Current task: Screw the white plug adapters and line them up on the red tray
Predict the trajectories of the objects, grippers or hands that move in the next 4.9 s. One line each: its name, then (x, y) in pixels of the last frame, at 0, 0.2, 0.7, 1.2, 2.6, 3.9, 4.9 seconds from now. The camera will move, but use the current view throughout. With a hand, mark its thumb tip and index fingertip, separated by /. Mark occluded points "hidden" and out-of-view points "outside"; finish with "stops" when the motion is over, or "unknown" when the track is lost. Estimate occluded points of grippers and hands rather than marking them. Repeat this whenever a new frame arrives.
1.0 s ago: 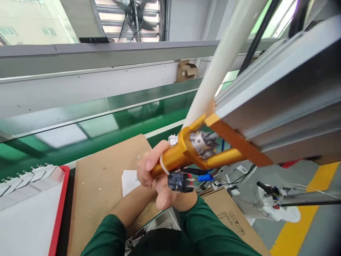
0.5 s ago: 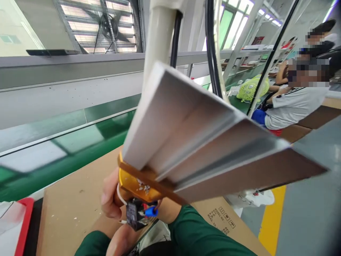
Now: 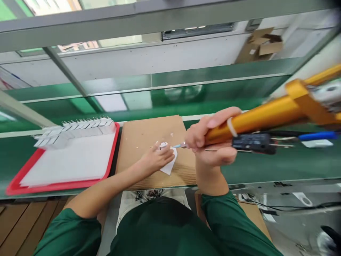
gold dispenser tool with blue tip: (250, 121) (242, 123) (220, 126) (220, 132) (248, 125) (252, 130) (250, 134)
white plug adapter: hidden (144, 142) (142, 147) (140, 154) (164, 152) (164, 154) (182, 154)
right hand: (226, 154)/(212, 128) (235, 148)/(216, 128) (234, 149)/(215, 126) (238, 149)/(223, 124) (236, 156)/(218, 132) (243, 174)/(222, 135) (252, 174)/(225, 144)

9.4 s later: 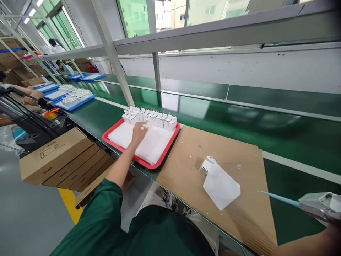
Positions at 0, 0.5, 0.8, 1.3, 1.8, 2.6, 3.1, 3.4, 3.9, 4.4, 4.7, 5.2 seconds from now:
white plug adapter: (145, 125) (140, 119) (145, 121) stops
white plug adapter: (207, 165) (207, 165) (207, 165) (210, 173) (214, 174) (213, 175) (240, 186) (245, 189) (243, 190) (243, 189) (243, 189) (253, 197)
left hand: (147, 129)/(147, 124) (144, 122)/(141, 116) (205, 176)/(201, 157) (210, 175)/(213, 168) (214, 179)/(218, 173) (213, 184)/(212, 170) (232, 189)/(242, 174) (236, 193)/(249, 178) (236, 193)/(248, 179) (236, 192)/(248, 179) (235, 192)/(248, 178) (252, 208)/(245, 182)

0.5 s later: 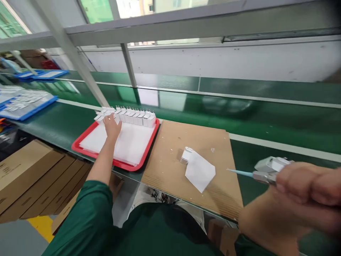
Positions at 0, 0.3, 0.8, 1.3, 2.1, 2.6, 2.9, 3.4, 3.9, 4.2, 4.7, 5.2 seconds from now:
white plug adapter: (187, 155) (187, 155) (191, 162) (194, 163) (194, 164) (214, 171) (218, 173) (216, 174) (216, 173) (217, 173) (224, 177) (238, 182)
left hand: (122, 122)/(118, 116) (187, 166)/(182, 149) (191, 164)/(193, 158) (194, 167)/(197, 161) (194, 171)/(193, 159) (208, 174)/(214, 159) (211, 176)/(219, 161) (211, 177)/(219, 162) (211, 176)/(219, 163) (210, 176)/(218, 162) (224, 186)/(218, 165) (242, 195)/(229, 168)

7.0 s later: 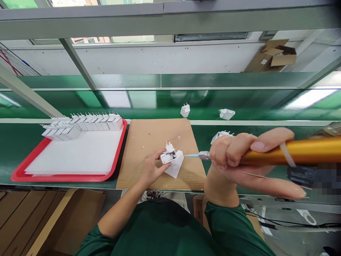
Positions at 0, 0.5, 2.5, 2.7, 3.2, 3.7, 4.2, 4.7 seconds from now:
gold dispenser tool with blue tip: (290, 153) (272, 153) (247, 150) (254, 152) (288, 148) (293, 148) (293, 149) (280, 150)
white plug adapter: (168, 156) (152, 159) (79, 132) stops
white plug adapter: (185, 111) (185, 111) (185, 111) (185, 111) (146, 103) (177, 129) (176, 131) (176, 131)
white plug adapter: (227, 114) (227, 114) (227, 114) (227, 114) (227, 114) (227, 114) (172, 99) (155, 153)
left hand: (170, 164)/(167, 151) (156, 164)/(152, 156) (101, 122)/(92, 116) (140, 114)/(130, 103) (142, 111)/(142, 104) (172, 129)/(174, 118) (158, 119)/(163, 117) (156, 156)/(164, 140)
right hand: (316, 204)/(259, 154) (301, 195)/(261, 156) (276, 174)/(250, 144) (285, 173)/(253, 149) (288, 186)/(254, 149) (325, 208)/(258, 149) (310, 194)/(255, 147) (293, 190)/(258, 154)

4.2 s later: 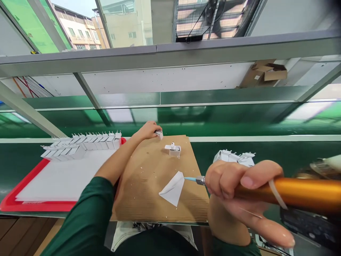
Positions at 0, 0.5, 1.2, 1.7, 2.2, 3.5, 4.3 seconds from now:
gold dispenser tool with blue tip: (285, 193) (271, 194) (269, 194) (285, 195) (294, 203) (297, 206) (303, 212)
white plug adapter: (159, 134) (143, 190) (151, 179) (171, 192) (176, 194) (173, 194) (189, 195)
left hand: (157, 137)/(162, 135) (154, 179)/(162, 160) (160, 177)/(157, 166) (172, 189)/(171, 171) (172, 190)/(172, 172) (173, 190)/(172, 173) (196, 200)/(189, 180)
right hand: outside/(247, 185) (293, 252)/(251, 195) (288, 246)/(249, 193) (285, 251)/(246, 190) outside/(251, 197) unknown

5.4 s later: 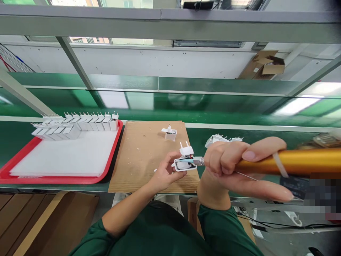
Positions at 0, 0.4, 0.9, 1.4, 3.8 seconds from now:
gold dispenser tool with blue tip: (288, 162) (288, 163) (278, 163) (255, 162) hidden
white plug adapter: (184, 164) (183, 164) (163, 160) (148, 162) (82, 131)
left hand: (187, 173)/(182, 158) (185, 173)/(180, 158) (163, 168)/(162, 158) (146, 153)/(148, 147) (85, 133)/(85, 128)
right hand: (334, 226)/(253, 165) (327, 226)/(252, 164) outside/(253, 169) (285, 200)/(251, 161) unknown

